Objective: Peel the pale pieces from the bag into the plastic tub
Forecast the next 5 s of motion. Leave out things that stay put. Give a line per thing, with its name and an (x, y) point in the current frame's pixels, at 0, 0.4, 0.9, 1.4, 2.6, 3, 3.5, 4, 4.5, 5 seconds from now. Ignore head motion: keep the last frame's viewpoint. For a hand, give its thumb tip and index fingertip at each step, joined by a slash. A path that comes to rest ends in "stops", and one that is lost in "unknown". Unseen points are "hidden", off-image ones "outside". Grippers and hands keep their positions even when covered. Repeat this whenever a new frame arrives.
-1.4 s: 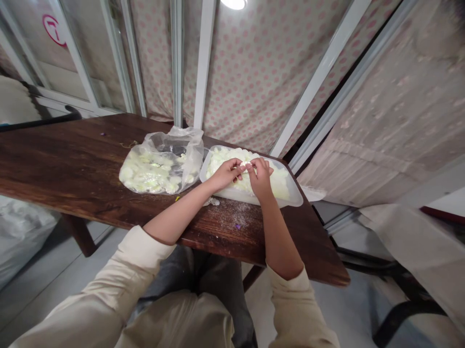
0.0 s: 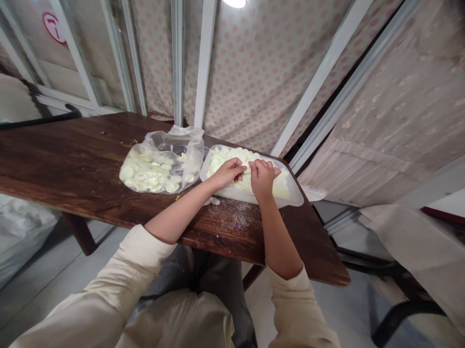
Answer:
small pale yellow piece: (245, 167) (244, 164) (244, 165) (246, 165) (233, 165) (230, 163) (234, 166) (235, 168) (228, 160) (229, 164)
left hand: (248, 168)/(242, 171) (246, 162)/(240, 166) (246, 167)/(243, 161) (247, 164)/(242, 170) (248, 165)/(237, 170) (245, 159)/(243, 165) (248, 167)/(246, 171) (249, 171)/(246, 173) (238, 157)/(234, 159) (229, 147)/(230, 157)
right hand: (251, 162)/(251, 171) (247, 165)/(248, 172) (251, 163)/(251, 172) (251, 164)/(250, 168) (260, 161)/(257, 168) (261, 161)/(257, 169) (252, 163)/(258, 175) (251, 163)/(256, 174) (266, 160)/(267, 163) (243, 176)/(249, 182)

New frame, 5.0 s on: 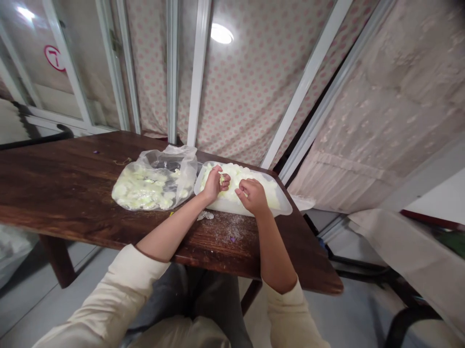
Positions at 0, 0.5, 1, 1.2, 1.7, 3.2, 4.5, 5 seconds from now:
small pale yellow piece: (222, 179) (219, 175) (224, 167) (218, 165) (219, 168) (232, 179) (237, 183) (236, 181)
left hand: (221, 164)/(222, 172) (220, 172)/(216, 170) (222, 169)/(222, 163) (219, 167)/(219, 163) (224, 167)/(221, 168) (237, 181)/(234, 177) (238, 188)/(236, 181) (237, 185)/(236, 180)
right hand: (235, 190)/(241, 195) (238, 184)/(242, 191) (212, 204)/(213, 206) (200, 212)/(199, 211) unknown

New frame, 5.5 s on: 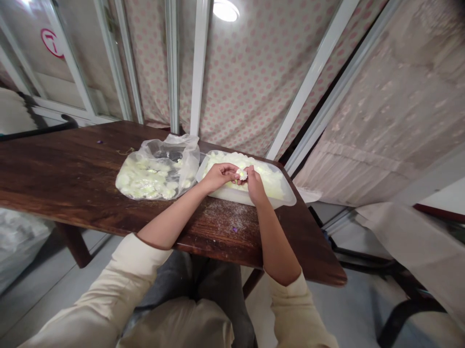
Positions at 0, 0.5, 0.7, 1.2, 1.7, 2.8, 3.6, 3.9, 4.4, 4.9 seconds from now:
left hand: (241, 177)/(241, 172) (240, 177)/(240, 172) (240, 176)/(239, 171) (239, 176)/(241, 170) (239, 177)/(238, 173) (237, 170)/(235, 164) (237, 170)/(236, 169) (236, 170)/(234, 171) (240, 174)/(239, 170) (238, 172)/(233, 169)
right hand: (248, 166)/(241, 178) (242, 169)/(241, 178) (243, 168)/(241, 179) (241, 169)/(244, 180) (255, 164)/(252, 175) (245, 173)/(248, 160) (240, 170)/(242, 180) (244, 168)/(244, 178) (245, 169)/(245, 177) (242, 170)/(237, 171)

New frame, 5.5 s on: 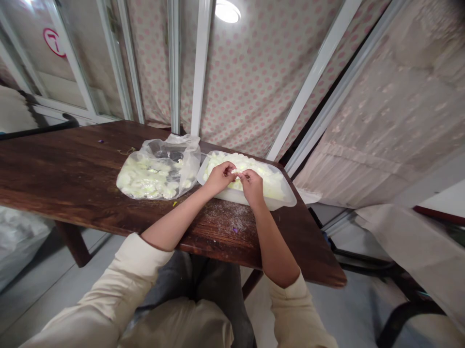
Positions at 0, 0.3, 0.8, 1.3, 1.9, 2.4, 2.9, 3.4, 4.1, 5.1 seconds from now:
small pale yellow piece: (236, 172) (237, 172) (237, 171) (237, 172) (234, 170) (236, 171) (240, 172) (236, 169) (242, 176) (244, 177)
left hand: (238, 175)/(236, 171) (239, 173)/(237, 171) (237, 170)/(234, 170) (239, 173)/(235, 171) (237, 172)/(234, 170) (238, 173)/(236, 171) (240, 170)/(237, 171) (237, 168)/(233, 169) (241, 176)/(240, 174) (242, 179)/(244, 176)
right hand: (240, 173)/(242, 180) (242, 172)/(244, 180) (249, 167)/(252, 179) (253, 167)/(253, 180) (239, 172)/(238, 169) (239, 172)/(241, 181) (247, 168)/(246, 178) unknown

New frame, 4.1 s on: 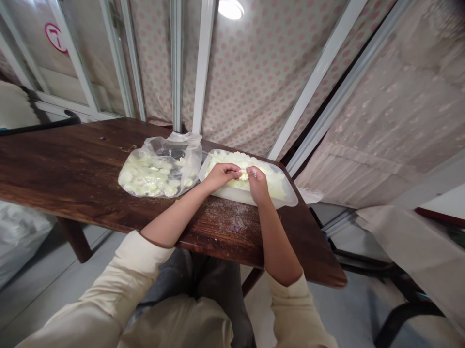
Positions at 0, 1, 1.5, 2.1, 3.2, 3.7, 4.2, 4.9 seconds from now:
right hand: (249, 167)/(248, 177) (249, 167)/(248, 175) (247, 169)/(245, 176) (256, 167)/(255, 172) (260, 166)/(256, 173) (245, 169)/(241, 171) (245, 169)/(247, 178) (250, 167)/(250, 178)

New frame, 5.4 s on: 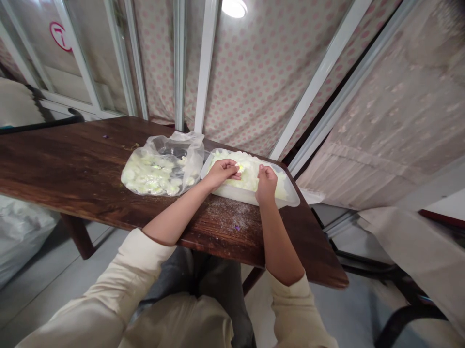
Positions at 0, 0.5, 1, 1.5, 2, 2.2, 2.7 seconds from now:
right hand: (259, 165)/(258, 174) (244, 169)/(243, 171) (246, 169)/(250, 177) (244, 172)/(251, 180) (245, 172)/(250, 179) (246, 172)/(251, 179) (249, 168)/(251, 176)

